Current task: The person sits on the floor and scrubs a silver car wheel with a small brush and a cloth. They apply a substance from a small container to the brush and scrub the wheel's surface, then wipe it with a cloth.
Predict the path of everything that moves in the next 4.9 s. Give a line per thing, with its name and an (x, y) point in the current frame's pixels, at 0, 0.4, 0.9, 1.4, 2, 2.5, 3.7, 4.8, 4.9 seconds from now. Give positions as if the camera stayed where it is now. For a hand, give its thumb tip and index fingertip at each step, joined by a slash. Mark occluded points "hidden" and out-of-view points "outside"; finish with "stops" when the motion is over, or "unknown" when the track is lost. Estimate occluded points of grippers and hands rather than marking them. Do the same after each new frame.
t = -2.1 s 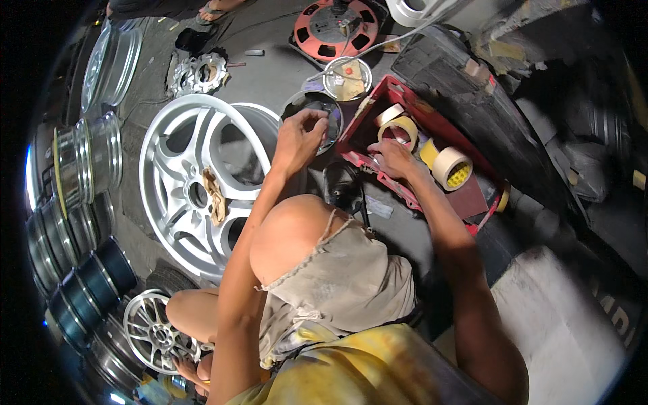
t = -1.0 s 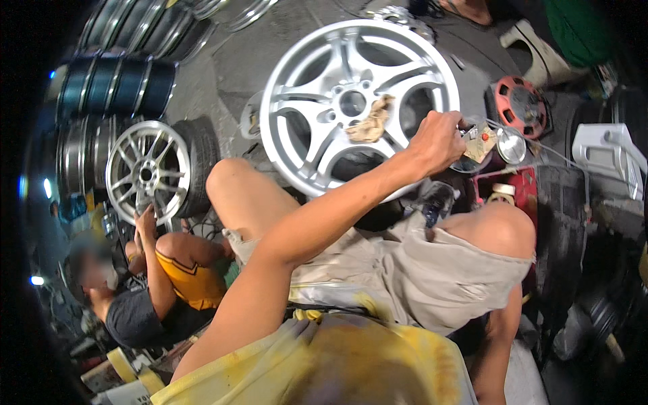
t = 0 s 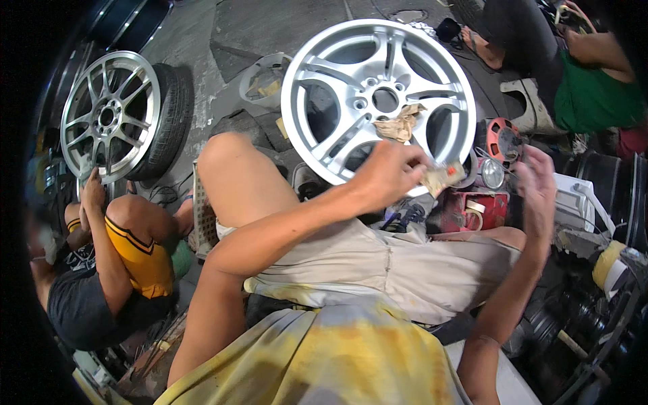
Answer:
cardboard scrap with orange and gray paste: (443, 177) (424, 123) (439, 136) (441, 138) (427, 120) (431, 125) (432, 132) stops
small metal blade tool: hidden (481, 166) (458, 172) (454, 169) (469, 160) (464, 156) (465, 160) stops
left hand: (423, 170)/(426, 164) (398, 121)/(400, 119) (415, 134)/(414, 128) (417, 138)/(417, 131) (403, 115)/(403, 111) (404, 115)/(406, 114) (408, 123)/(409, 120) stops
right hand: (522, 164)/(525, 147) (475, 166)/(477, 155) (451, 168)/(456, 159) (446, 164)/(451, 156) (464, 162)/(464, 153) (463, 163)/(465, 146) (460, 165)/(465, 146) (460, 168)/(462, 151) (460, 168)/(462, 151)

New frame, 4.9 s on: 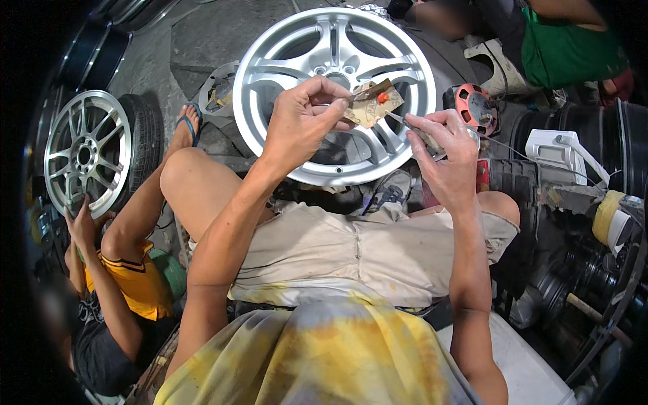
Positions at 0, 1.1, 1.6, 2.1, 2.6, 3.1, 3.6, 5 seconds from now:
cardboard scrap with orange and gray paste: (374, 103) hidden (374, 103) (374, 102) (377, 103) (376, 96) (375, 97) (252, 58)
small metal blade tool: (416, 130) (418, 130) (419, 132) (418, 127) (416, 132) (420, 128) (426, 132) (309, 74)
right hand: (416, 137)/(413, 118) (418, 137)/(416, 117) (418, 136)/(416, 118) (420, 133)/(416, 119) (417, 133)/(410, 127) (416, 139)/(416, 116) (426, 137)/(424, 116) (306, 78)/(306, 69)

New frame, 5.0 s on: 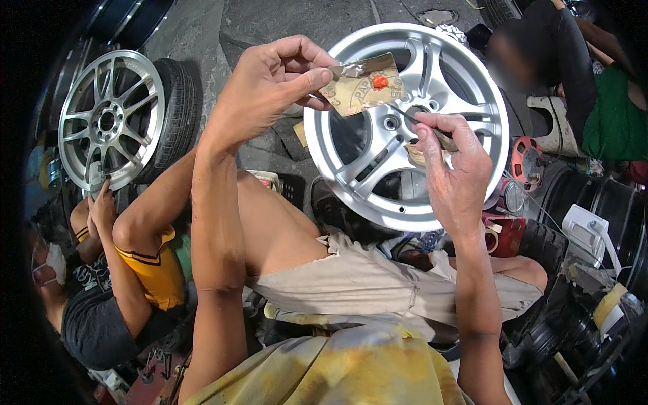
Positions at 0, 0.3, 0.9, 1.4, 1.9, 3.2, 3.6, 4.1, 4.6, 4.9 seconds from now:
cardboard scrap with orange and gray paste: (364, 85) (371, 89) (385, 84) (386, 82) (386, 84) (227, 39) (242, 131) (370, 246) stops
small metal blade tool: (423, 128) (420, 131) (440, 133) (432, 144) (438, 141) (339, 142) (337, 144) stops
left hand: (335, 75)/(334, 68) (340, 79)/(342, 70) (352, 78)/(351, 72) (353, 74)/(352, 70) (354, 76)/(355, 71) (202, 57)/(203, 52) (227, 122)/(231, 122) (361, 235)/(362, 229) stops
right hand: (419, 131)/(421, 120) (421, 135)/(419, 123) (430, 138)/(436, 123) (423, 151)/(430, 131) (430, 150)/(435, 126) (353, 137)/(351, 138) (356, 139)/(351, 139) (352, 138)/(349, 141) stops

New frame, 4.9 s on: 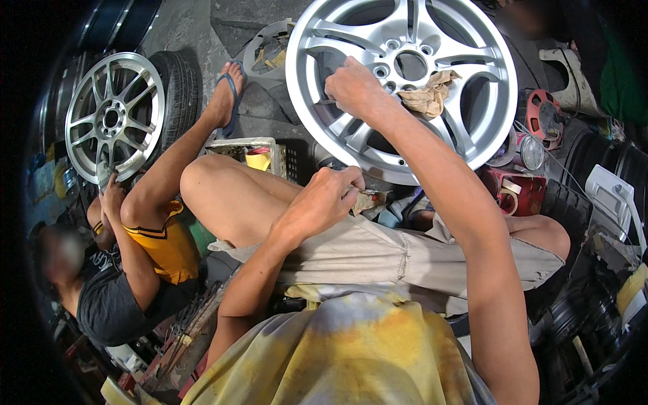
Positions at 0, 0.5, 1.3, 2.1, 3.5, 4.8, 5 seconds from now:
cardboard scrap with orange and gray paste: (369, 200) (369, 199) (371, 198) (371, 198) (373, 198) (471, 205) (483, 203)
small metal blade tool: (326, 102) (326, 102) (326, 102) (326, 102) (327, 101) (515, 201) (523, 202)
left hand: (353, 191)/(357, 184) (355, 189)/(357, 182) (355, 189)/(357, 182) (355, 189)/(359, 182) (357, 186)/(361, 180) (465, 191)/(463, 189) (480, 193)/(477, 187)
right hand: (342, 94)/(342, 98) (342, 93)/(341, 98) (342, 91)/(341, 97) (341, 90)/(342, 97) (344, 92)/(341, 95) (502, 206)/(496, 199) (514, 205)/(511, 199)

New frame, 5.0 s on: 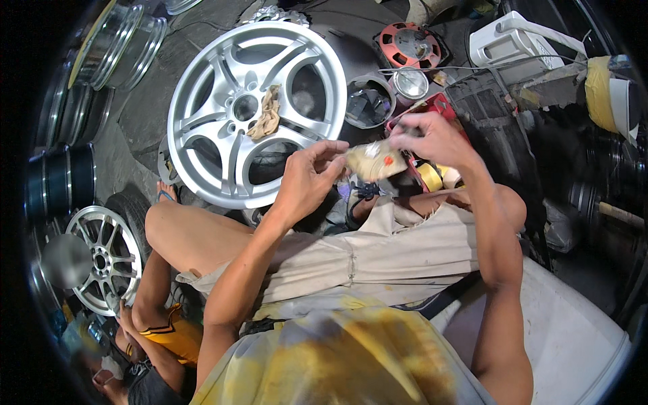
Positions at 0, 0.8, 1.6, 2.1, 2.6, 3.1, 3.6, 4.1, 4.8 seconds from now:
cardboard scrap with orange and gray paste: (376, 161) (428, 100) (414, 88) (407, 85) stops
small metal blade tool: (407, 131) hidden hidden (333, 191) (323, 198) (349, 152) (374, 107) stops
crumpled tan cloth: (266, 114) (266, 114) (266, 114) (266, 114) (266, 114) (266, 114) (271, 108) (308, 114) (330, 125)
left hand: (343, 158)/(346, 154) (340, 180)/(343, 180) (311, 221)/(307, 218) (309, 191)/(312, 185) (317, 184)/(320, 180) (320, 218)/(319, 210) (272, 130)/(274, 99) (312, 149)/(316, 136) (330, 157)/(335, 137)
right hand: (396, 140)/(396, 138) (442, 97)/(448, 101) (421, 108)/(427, 108) (335, 196)/(341, 198) (322, 201)/(325, 204) (392, 146)/(396, 144) (374, 105)/(376, 95) (366, 103)/(370, 101) (370, 113)/(371, 106)

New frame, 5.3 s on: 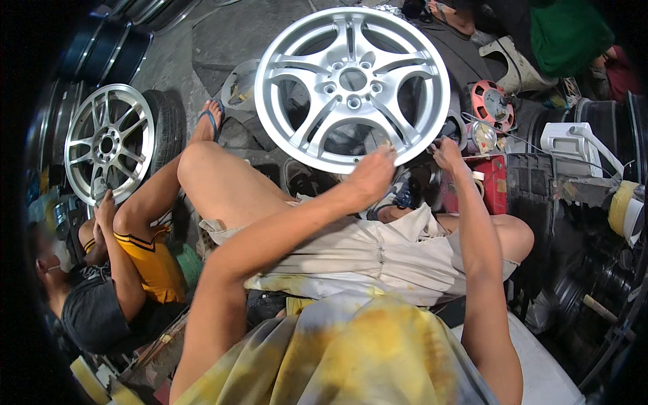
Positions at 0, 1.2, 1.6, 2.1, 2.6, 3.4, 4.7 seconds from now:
small metal blade tool: (434, 149) (438, 146) (448, 141) (430, 154) (397, 177) (384, 155) (362, 104)
crumpled tan cloth: (388, 150) (424, 181) (408, 163) (453, 145) (406, 132) (402, 106) (322, 26)
left hand: (376, 172)/(384, 161) (436, 199)/(435, 189) (405, 169)/(410, 167) (461, 151)/(448, 114) (411, 131)/(406, 139) (387, 115)/(388, 103) outside
right hand: (432, 148)/(437, 145) (438, 141)/(440, 133) (445, 138)/(448, 136) (453, 157)/(443, 143) (414, 159)/(397, 145) (405, 147)/(390, 135) (359, 91)/(351, 77)

